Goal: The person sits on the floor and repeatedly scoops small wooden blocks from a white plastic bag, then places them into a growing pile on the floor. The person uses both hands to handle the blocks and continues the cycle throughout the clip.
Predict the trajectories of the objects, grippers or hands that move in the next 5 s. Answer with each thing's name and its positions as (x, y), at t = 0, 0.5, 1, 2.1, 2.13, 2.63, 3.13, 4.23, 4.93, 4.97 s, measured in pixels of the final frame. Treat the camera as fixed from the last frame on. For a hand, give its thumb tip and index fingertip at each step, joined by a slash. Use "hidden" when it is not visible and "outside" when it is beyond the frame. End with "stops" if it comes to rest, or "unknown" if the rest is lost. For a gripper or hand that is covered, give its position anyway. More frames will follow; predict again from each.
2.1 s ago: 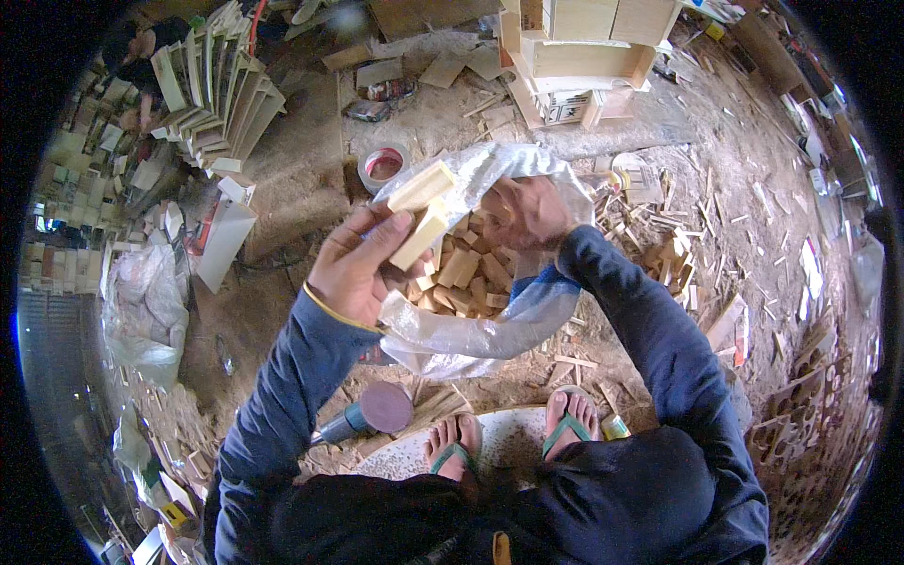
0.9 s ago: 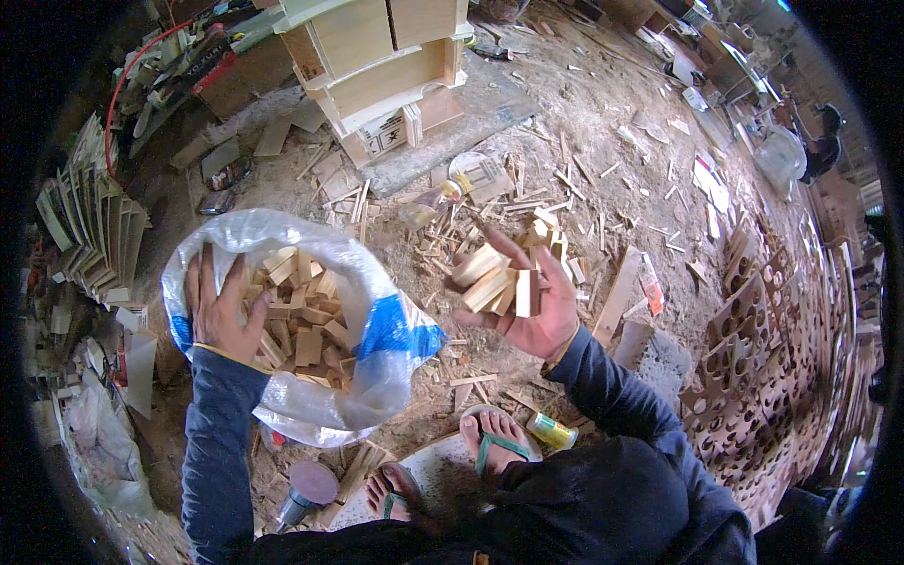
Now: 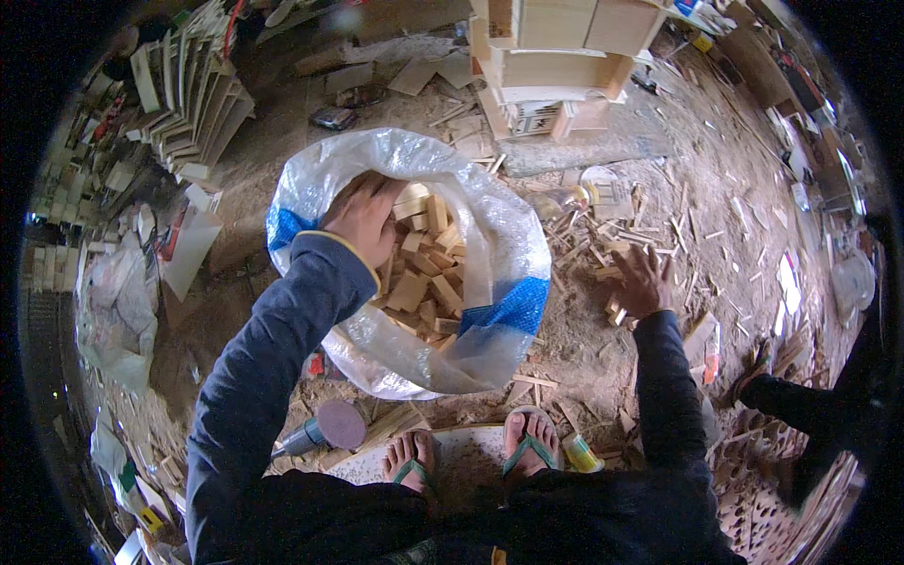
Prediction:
white plastic sack with blue stripes: (412, 264) (393, 276) (393, 276) (393, 276) (393, 276) (393, 276) (393, 276) (398, 270) (408, 272) (408, 272)
handful of small wooden blocks: (411, 202) (412, 199) (342, 242) (364, 301) (364, 301) (427, 283) (514, 248) (677, 274) hidden hidden
left hand: (389, 225)/(398, 180) (394, 214)/(401, 183) (323, 250)/(349, 206) (346, 290)/(376, 256) (349, 292)/(376, 256) (425, 286)/(428, 247) (576, 334)/(585, 255) (425, 341)/(436, 290) (413, 333)/(429, 311) (411, 335)/(425, 313)
right hand: (612, 277)/(614, 250) (448, 237)/(442, 231) (435, 223)/(432, 206) (452, 240)/(443, 222) (450, 236)/(443, 217) (486, 245)/(434, 238) (577, 241)/(509, 211) (714, 262)/(682, 236) (619, 259)/(624, 244) (618, 259)/(623, 244)

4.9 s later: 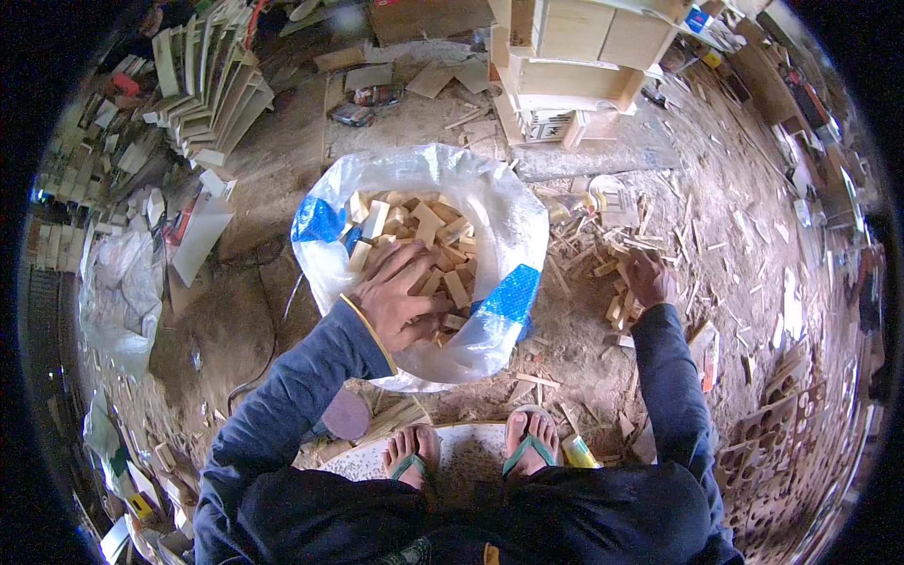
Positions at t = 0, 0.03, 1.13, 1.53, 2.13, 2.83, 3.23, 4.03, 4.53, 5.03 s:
handful of small wooden blocks: hidden hidden hidden (512, 181) (478, 194) (437, 211) (449, 237) (471, 265) (478, 275) (641, 260)
left hand: (423, 325)/(439, 304) (421, 327)/(436, 306) (384, 220)/(388, 187) (400, 218)/(395, 192) (366, 242)/(375, 207) (379, 207)/(383, 178) (412, 230)/(421, 208) (414, 231)/(435, 225) (466, 290)/(450, 261) (445, 307)/(440, 243)
right hand: (623, 266)/(629, 251) (622, 267)/(628, 252) (437, 237)/(435, 205) (501, 187)/(506, 161) (435, 222)/(431, 212) (426, 230)/(411, 174) (464, 242)/(441, 203) (521, 227)/(459, 213) (497, 273)/(464, 233) (664, 244)/(640, 225)

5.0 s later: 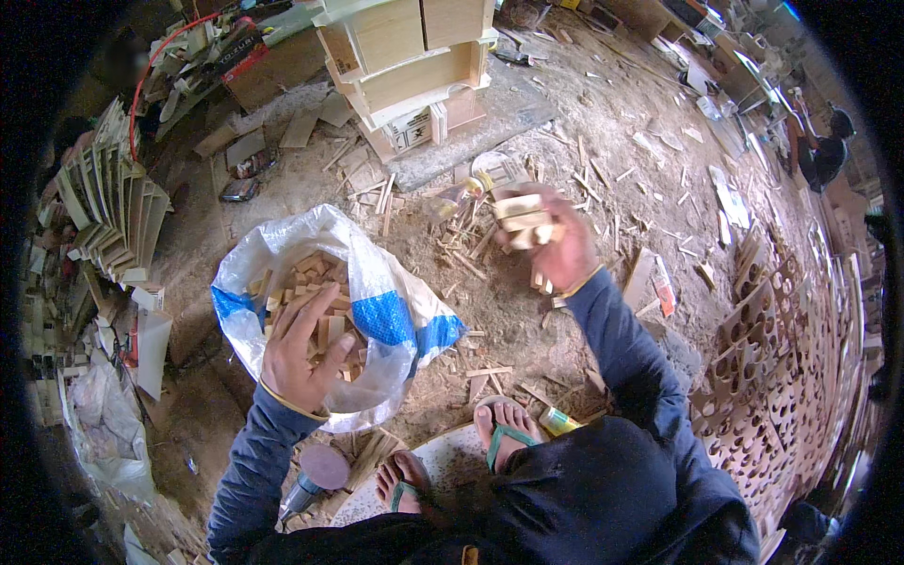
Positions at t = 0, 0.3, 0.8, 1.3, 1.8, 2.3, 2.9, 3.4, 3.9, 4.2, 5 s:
white plastic sack with blue stripes: (325, 314) (328, 316) (320, 321) stops
handful of small wooden blocks: (525, 222) (598, 223) (569, 249) hidden hidden hidden hidden hidden hidden hidden hidden
handful of small wooden blocks: hidden hidden hidden hidden (372, 300) (348, 300) (365, 294) (339, 333) (350, 320) (361, 321) (399, 286)
left hand: (350, 341)/(326, 286) (361, 358)/(344, 310) (321, 355)/(306, 315) (311, 356)/(309, 304) (320, 349)/(314, 313) (322, 360)/(305, 301) (316, 368)/(304, 309) (306, 359)/(300, 307) (358, 361)/(324, 281) (366, 365)/(315, 265) (317, 297)/(302, 272)
right hand: (545, 196)/(516, 187) (621, 203)/(596, 199) (560, 230)/(568, 203) (371, 316)/(356, 307) (376, 313)/(351, 288) (323, 319)/(319, 283) (353, 314)/(343, 293) (347, 357)/(342, 354) (363, 268)/(330, 287) (379, 273)/(341, 278) (428, 241)/(380, 241)

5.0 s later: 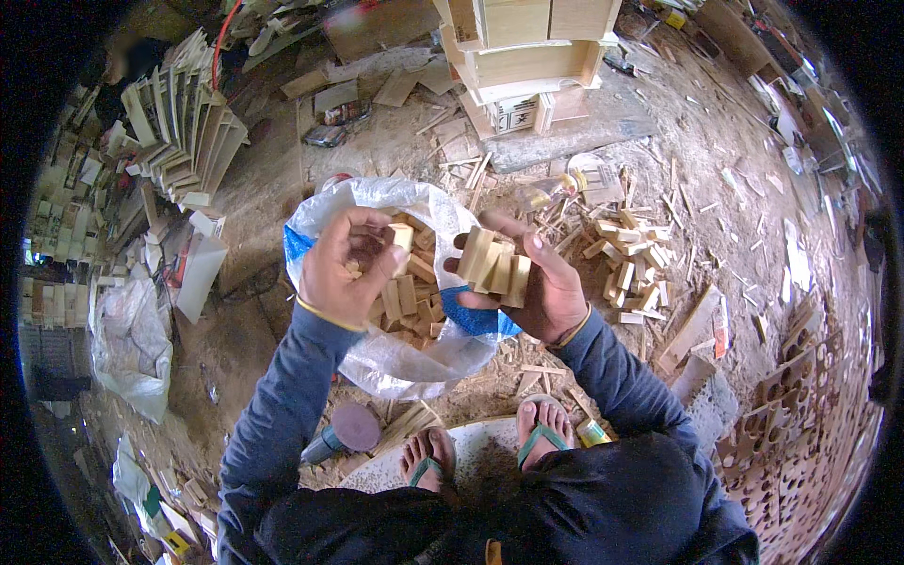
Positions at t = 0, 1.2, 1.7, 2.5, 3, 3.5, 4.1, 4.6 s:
handful of small wooden blocks: (493, 267) (636, 229) hidden hidden hidden hidden hidden hidden
handful of small wooden blocks: hidden hidden hidden (404, 263) (472, 248) (423, 271) (482, 255) (485, 253)
left hand: (401, 258)/(391, 230) (392, 333)/(399, 306) (370, 336)/(366, 324) (365, 272)/(377, 238) (375, 266)/(389, 252) (413, 268)/(410, 239) (371, 256)/(371, 234) (365, 224)/(352, 212)
right hand: (535, 229)/(480, 217) (633, 230)/(640, 213) (428, 280)/(400, 264) (413, 278)/(400, 238) (497, 234)/(461, 229) (440, 231)/(416, 230) (479, 250)/(459, 223) (510, 215)/(458, 216)

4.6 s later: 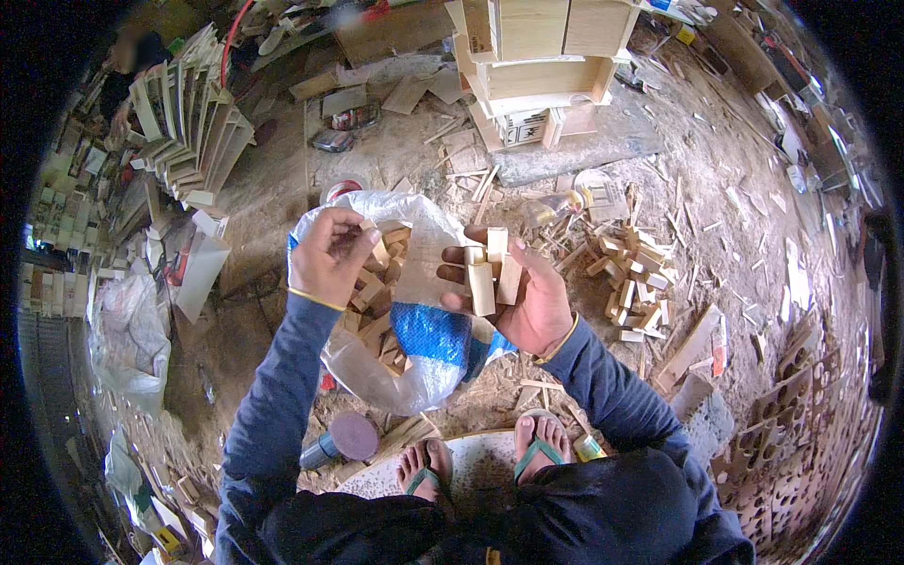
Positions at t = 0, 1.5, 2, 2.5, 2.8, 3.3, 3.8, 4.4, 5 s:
handful of small wooden blocks: (492, 271) (623, 256) hidden hidden hidden hidden hidden hidden hidden
handful of small wooden blocks: hidden hidden hidden (346, 250) (340, 257) (330, 251) (332, 250) (328, 252) (308, 277)
left hand: (371, 235)/(359, 222) (400, 281)/(413, 241) (409, 274)/(406, 251) (330, 250)/(333, 225) (303, 257)/(324, 229) (291, 257)/(315, 232) (295, 255)/(309, 238) (301, 254)/(303, 233) (282, 255)/(305, 239)
right hand: (519, 234)/(466, 232) (614, 273)/(624, 234) (488, 250)/(476, 204) (438, 263)/(437, 252) (422, 272)/(412, 256) (415, 275)/(405, 256) (437, 259)/(416, 231) (420, 269)/(408, 257) (419, 263)/(412, 257)

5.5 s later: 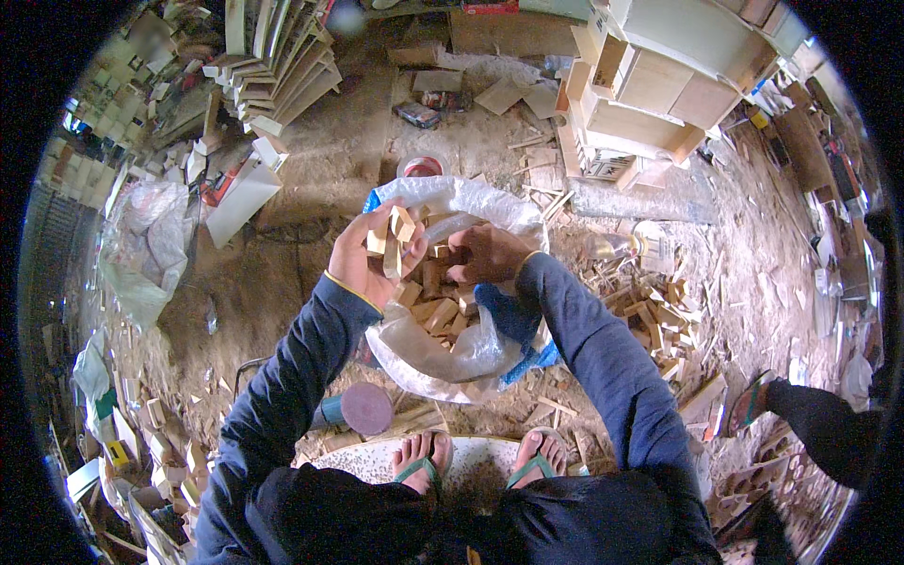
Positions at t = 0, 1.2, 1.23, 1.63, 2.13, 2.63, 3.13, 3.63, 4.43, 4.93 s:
handful of small wooden blocks: (391, 239) (466, 265) (467, 265) (474, 282) (487, 298) (554, 312) (675, 341) (684, 344) (695, 344) (696, 344)
left hand: (373, 205)/(399, 203) (439, 253)/(456, 218) (441, 254)/(459, 219) (455, 260)/(474, 222) (469, 252)/(475, 217) (470, 283)/(470, 199) (448, 328)/(436, 268) stops
right hand: (450, 276)/(460, 258) (522, 230)/(476, 235) (522, 229)/(476, 235) (503, 244)/(467, 248) (538, 242)/(469, 245) (560, 298)/(549, 279) (705, 335)/(689, 317) (715, 338)/(698, 323) (725, 339)/(707, 325) (724, 338)/(710, 328)

